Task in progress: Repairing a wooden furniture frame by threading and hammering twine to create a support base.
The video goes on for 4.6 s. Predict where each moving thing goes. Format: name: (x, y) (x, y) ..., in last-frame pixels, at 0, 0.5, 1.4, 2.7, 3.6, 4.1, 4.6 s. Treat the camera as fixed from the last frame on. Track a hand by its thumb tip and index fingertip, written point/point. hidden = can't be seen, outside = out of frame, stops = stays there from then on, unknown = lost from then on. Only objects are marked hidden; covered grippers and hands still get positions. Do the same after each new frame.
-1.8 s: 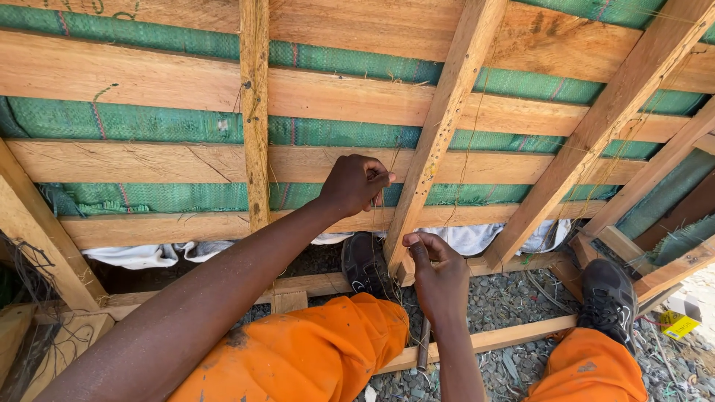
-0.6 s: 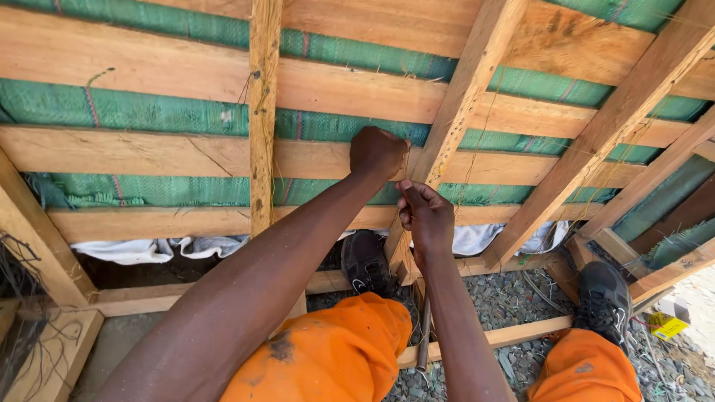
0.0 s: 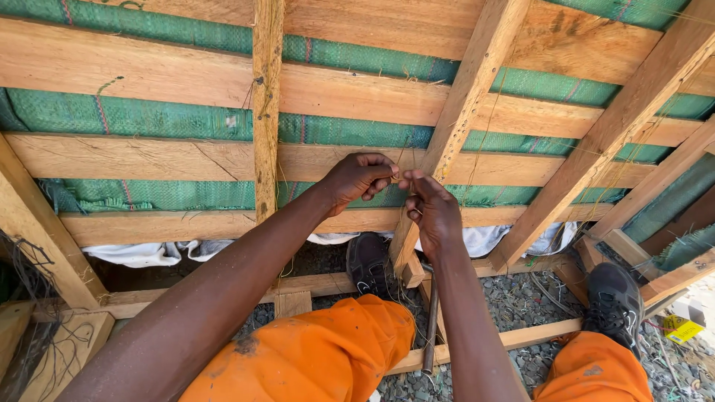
thin yellow twine: (400, 179) (457, 174) (494, 193) (404, 243) (494, 211) (518, 227) (471, 233)
left hand: (394, 169)/(397, 174) (387, 166)/(383, 175) (395, 192)/(388, 193) (422, 311)/(425, 300) (404, 192)/(399, 226) (423, 208)/(436, 245) (433, 169)/(456, 194)
right hand: (416, 173)/(406, 173) (557, 237)/(547, 242) (634, 248)/(620, 257) (415, 251)/(404, 253) (706, 350)/(698, 374) unknown

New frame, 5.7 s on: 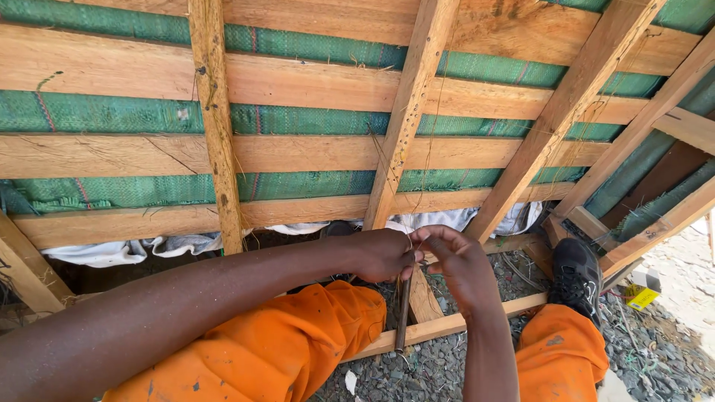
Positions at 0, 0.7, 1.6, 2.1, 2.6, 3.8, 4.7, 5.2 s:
thin yellow twine: (404, 229) (429, 176) (422, 244) (413, 236) (436, 197) (429, 192) (448, 173) (429, 178)
left hand: (419, 260)/(402, 279) (393, 247)/(395, 209) (417, 336)/(415, 335) (457, 393)/(472, 398) (479, 337)/(439, 295) (494, 364)/(457, 362) (475, 313)/(444, 322) (486, 331)/(456, 324)
right hand: (423, 233)/(415, 236) (484, 217)/(470, 222) (460, 269)/(441, 279) (429, 239)/(420, 252) (489, 231)/(477, 242) (474, 229)/(463, 246) (549, 230)/(532, 237) (509, 229)/(502, 242)

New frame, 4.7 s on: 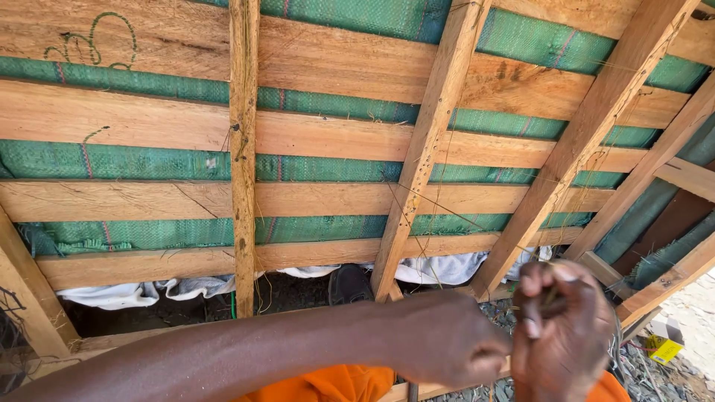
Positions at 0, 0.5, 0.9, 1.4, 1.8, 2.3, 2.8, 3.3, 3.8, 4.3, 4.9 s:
thin yellow twine: (464, 219) (446, 222) (466, 222) (468, 226) (458, 251) (449, 262) (446, 263) (466, 281) (449, 238) (427, 244) (421, 245)
left hand: (497, 359)/(466, 368) (511, 378)/(480, 370) (474, 312)/(443, 310) (472, 321)/(442, 310) (439, 258)/(407, 257) (439, 257)/(408, 272) (467, 261)/(460, 273) (469, 275)/(436, 283) (416, 289)/(395, 307) (401, 304)/(374, 317) (404, 282)/(367, 298)
right hand: (564, 275)/(548, 282) (523, 273)/(517, 286) (578, 288)/(570, 292) (567, 283)/(550, 290) (586, 291)/(584, 310) (552, 301)/(558, 329) (524, 286)/(519, 316) (527, 281)/(526, 305) (560, 293)/(556, 309) (484, 279)/(487, 310) (459, 278)/(462, 312)

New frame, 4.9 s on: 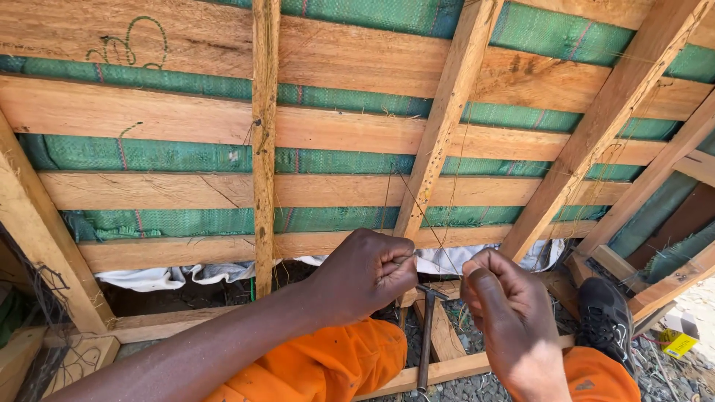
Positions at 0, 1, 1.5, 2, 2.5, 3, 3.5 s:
thin yellow twine: (433, 234) (430, 231) (431, 231) (435, 238) (397, 237) (400, 184) (400, 184)
dark metal hammer: (426, 337) (426, 337) (426, 337) (426, 337) (426, 337) (466, 330) (571, 264)
left hand: (417, 266)/(382, 279) (411, 264)/(388, 278) (410, 269)/(394, 280) (410, 263)/(390, 280) (406, 296)/(402, 290) (314, 241)/(322, 242) unknown
right hand: (470, 264)/(472, 295) (461, 270)/(466, 306) (457, 276)/(466, 311) (461, 269)/(459, 302) (419, 331)/(437, 330) (468, 341)/(468, 345) (652, 291)/(663, 296)

